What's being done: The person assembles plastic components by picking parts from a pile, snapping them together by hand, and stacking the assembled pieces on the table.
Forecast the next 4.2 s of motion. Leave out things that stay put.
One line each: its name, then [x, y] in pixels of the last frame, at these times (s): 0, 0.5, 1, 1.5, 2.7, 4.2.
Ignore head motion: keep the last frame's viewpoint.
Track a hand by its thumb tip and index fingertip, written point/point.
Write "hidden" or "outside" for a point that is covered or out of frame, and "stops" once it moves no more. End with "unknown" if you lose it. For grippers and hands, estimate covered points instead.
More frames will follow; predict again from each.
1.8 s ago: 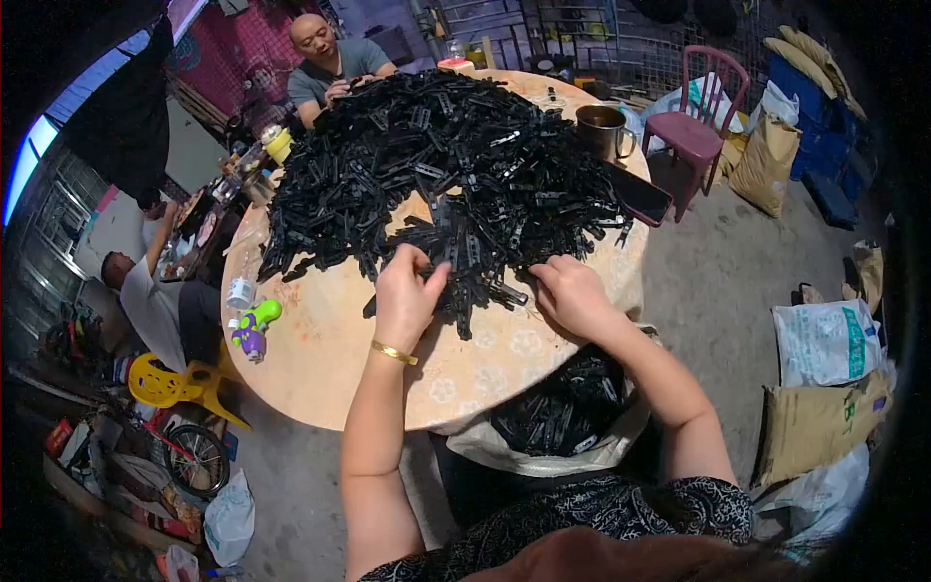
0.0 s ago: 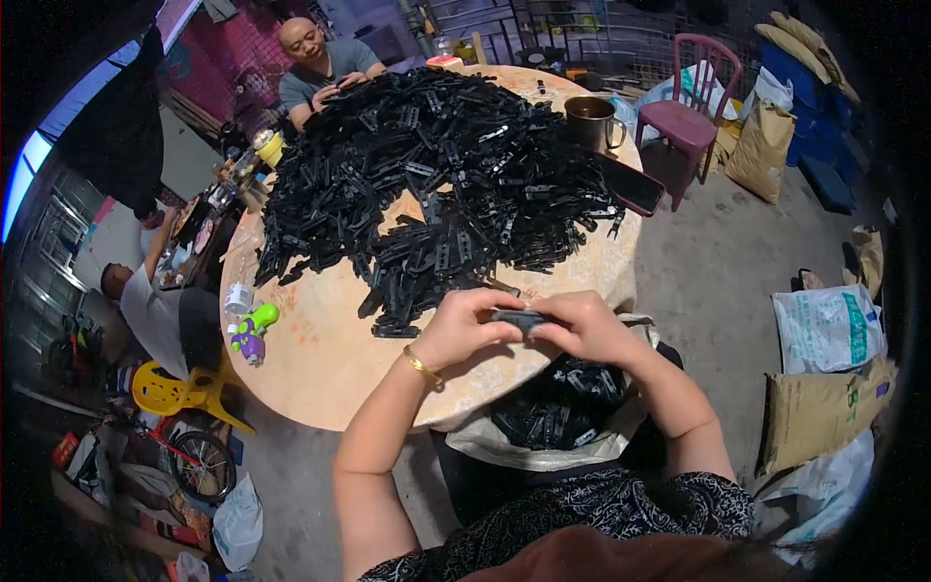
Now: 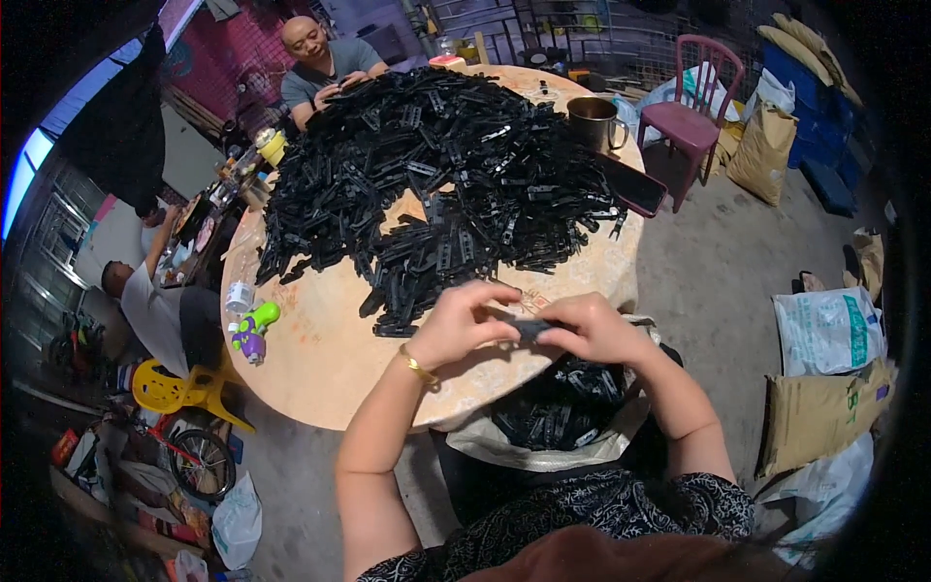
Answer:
black plastic clip: hidden hidden [427, 279] [480, 275] [508, 285] [536, 327]
left hand: [506, 319]/[508, 297] [468, 311]/[447, 294] [431, 263]/[432, 265] [469, 277]/[466, 261] [495, 292]/[495, 270] [457, 269]/[453, 254]
right hand: [544, 342]/[540, 323] [508, 303]/[505, 287] [528, 295]/[523, 276] [517, 271]/[518, 263] [514, 303]/[515, 270] [545, 336]/[545, 315]

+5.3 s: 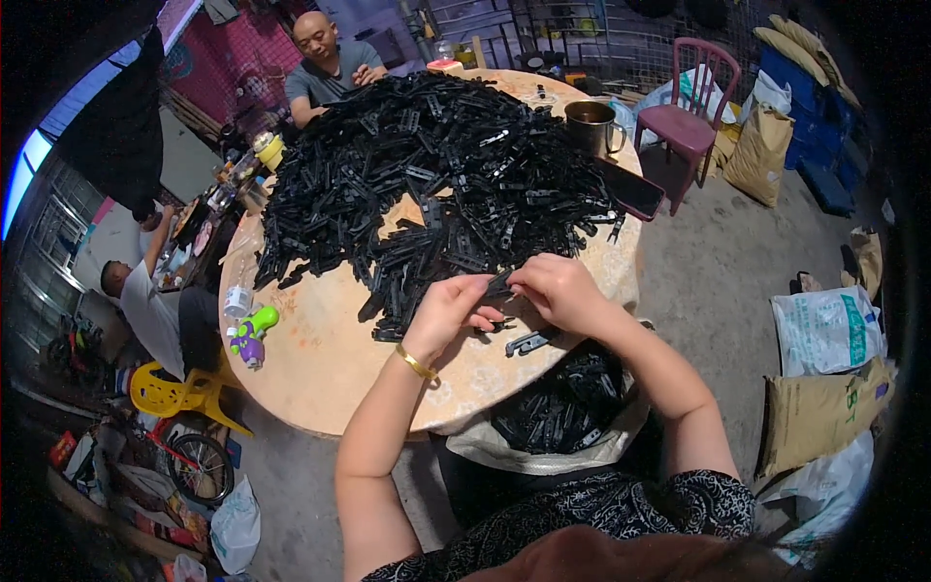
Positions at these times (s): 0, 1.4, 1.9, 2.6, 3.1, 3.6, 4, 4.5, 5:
black plastic clip: [498, 285] [509, 300] [510, 345] [493, 353] stops
black plastic clip: hidden hidden hidden [479, 282] [492, 270] [494, 290] [501, 287] [507, 295] [505, 340]
left hand: [483, 281]/[493, 278] [503, 308]/[504, 286] [472, 293]/[469, 281] [465, 269]/[464, 250] [483, 268]/[502, 262] [487, 280]/[495, 284] [497, 300]/[495, 278] [504, 304]/[502, 281] [436, 268]/[424, 265]
right hand: [520, 289]/[518, 283] [517, 309]/[518, 291] [521, 354]/[518, 333] [510, 320]/[511, 305] [527, 268]/[515, 258] [513, 298]/[508, 285] [513, 297]/[510, 266] [523, 304]/[522, 286] [516, 310]/[516, 295]

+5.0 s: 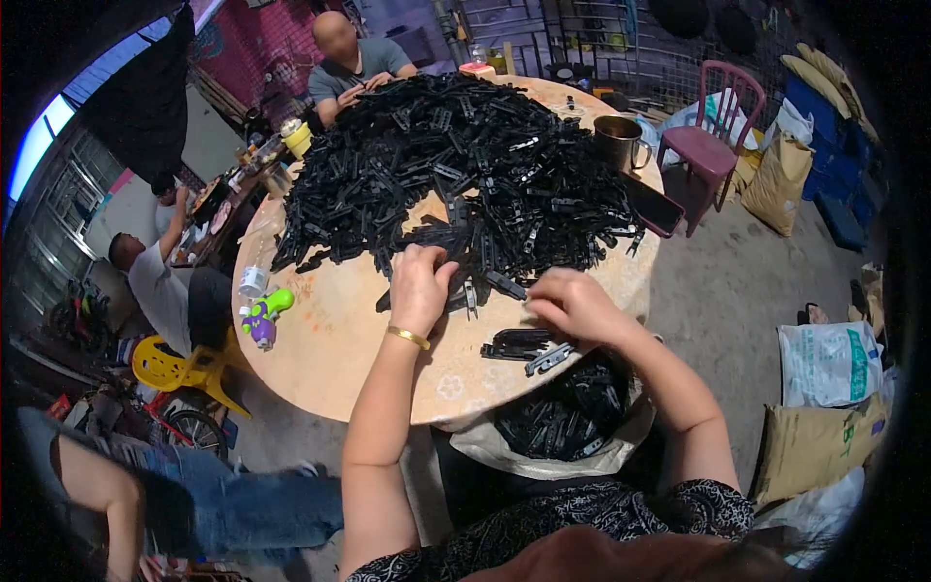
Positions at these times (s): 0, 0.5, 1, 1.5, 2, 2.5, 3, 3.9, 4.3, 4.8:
black plastic clip: hidden [458, 271] [518, 280] [534, 281] [541, 290] [535, 327] stops
black plastic clip: hidden hidden hidden hidden hidden hidden [461, 274] [504, 270] [517, 280] [520, 292]
left hand: [460, 265]/[449, 261] [462, 270]/[453, 259] [517, 294]/[522, 271] [513, 296]/[519, 269] [520, 303]/[528, 277] [478, 286]/[460, 276] [459, 281]/[453, 264] [503, 280]/[501, 255] [509, 291]/[509, 267] [513, 302]/[517, 279]
right hand: [535, 313]/[536, 298] [538, 288]/[540, 282] [533, 289]/[536, 282] [534, 309]/[539, 272] [542, 306]/[547, 285] [541, 307]/[539, 296] [536, 277]/[535, 269] [526, 276]/[521, 281] [527, 296]/[529, 258] [531, 307]/[530, 280]

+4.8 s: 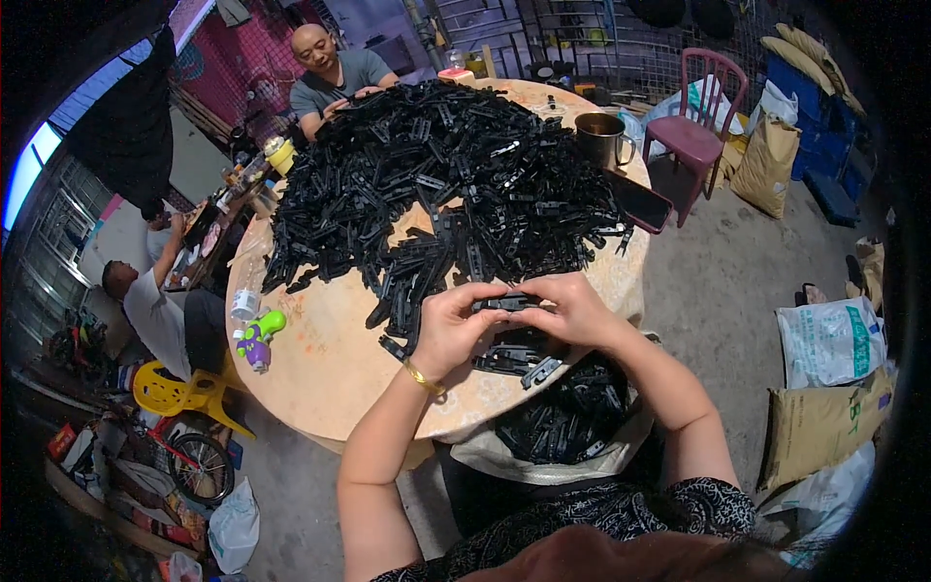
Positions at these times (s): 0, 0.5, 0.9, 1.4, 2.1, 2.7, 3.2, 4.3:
black plastic clip: [505, 303] [518, 328] [522, 345] stops
black plastic clip: hidden hidden [494, 303] [480, 275] [499, 295] [514, 294] [513, 302] [520, 330]
left hand: [499, 312]/[502, 288] [464, 291]/[471, 278] [489, 309]/[487, 292] [477, 282]/[478, 273] [485, 289]/[496, 287] [496, 306]/[499, 280] [503, 312]/[507, 285] [460, 280]/[460, 263]
right hand: [518, 316]/[515, 289] [529, 334]/[531, 316] [534, 312]/[539, 304] [546, 296]/[543, 282] [521, 299]/[508, 289] [515, 311]/[513, 284] [525, 312]/[525, 289] [550, 302]/[546, 294]

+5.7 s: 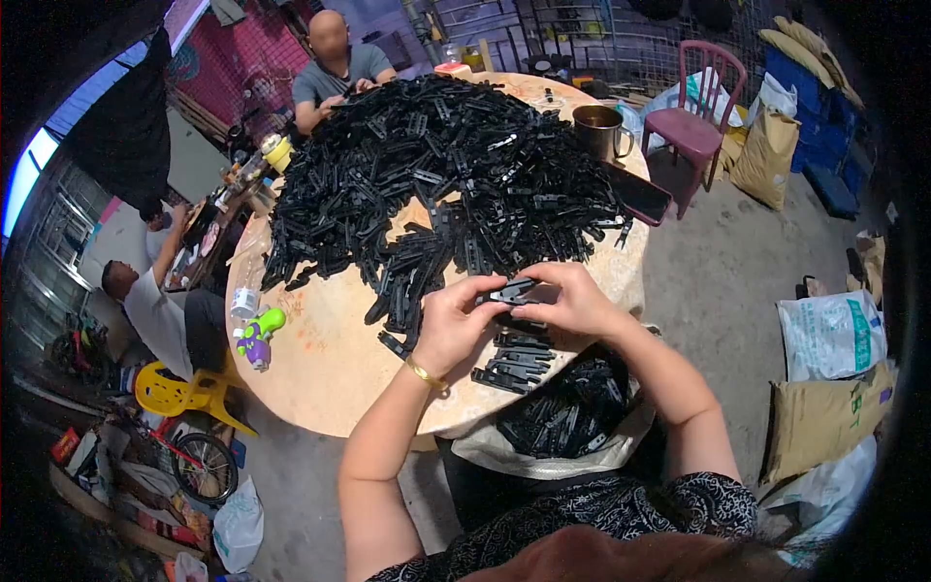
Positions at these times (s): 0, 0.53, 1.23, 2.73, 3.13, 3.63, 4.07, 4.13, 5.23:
black plastic clip: [511, 292] [510, 299] [517, 325] [517, 325] [517, 325] [517, 325] [517, 325] [517, 325] hidden
black plastic clip: hidden hidden [447, 299] [476, 283] [475, 275] [486, 277] [482, 280] [481, 280] [506, 309]
left hand: [501, 305]/[501, 281] [506, 307]/[506, 288] [446, 308]/[439, 300] [466, 283]/[476, 277] [469, 288]/[466, 265] [476, 290]/[474, 270] [480, 289]/[477, 271] [475, 289]/[472, 271] [423, 274]/[412, 272]
right hand: [518, 314]/[516, 277] [522, 311]/[522, 292] [484, 314]/[495, 299] [495, 277]/[483, 274] [486, 293]/[477, 263] [492, 287]/[488, 268] [495, 288]/[489, 268] [492, 289]/[487, 269] [518, 316]/[522, 301]

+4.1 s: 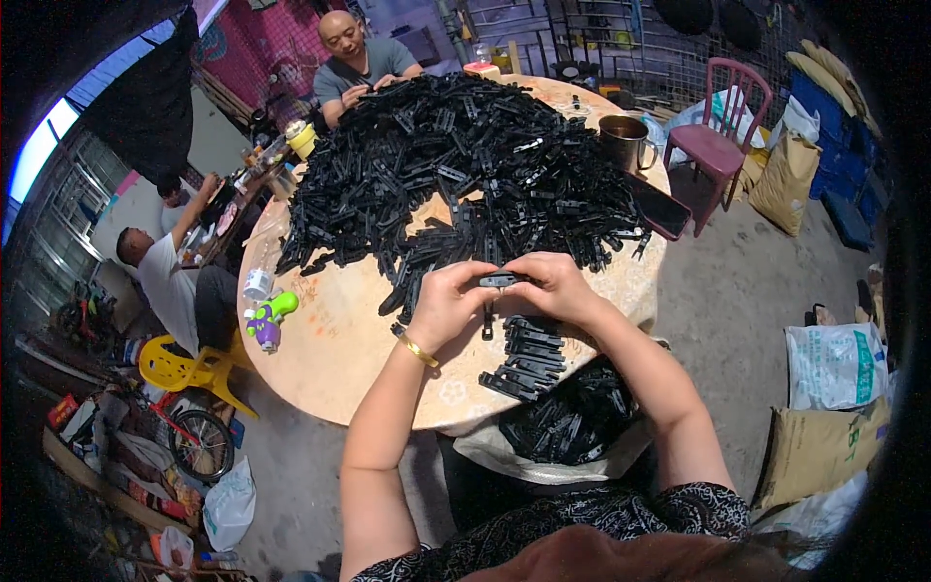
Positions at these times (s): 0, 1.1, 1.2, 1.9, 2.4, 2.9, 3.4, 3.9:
black plastic clip: [500, 279] [521, 311] [524, 318] [533, 324] stops
black plastic clip: hidden hidden hidden [429, 250] [467, 268] [488, 265] [491, 268] [498, 293]
left hand: [493, 288]/[491, 270] [442, 270]/[431, 266] [449, 274]/[435, 267] [445, 255]/[441, 239] [471, 274]/[475, 258] [478, 274]/[476, 249] [484, 279]/[478, 257] [497, 305]/[498, 288]
right hand: [510, 289]/[506, 269] [533, 319]/[538, 304] [537, 322]/[543, 308] [492, 300]/[480, 287] [498, 272]/[481, 258] [493, 282]/[490, 251] [499, 281]/[495, 260] [502, 271]/[497, 260]

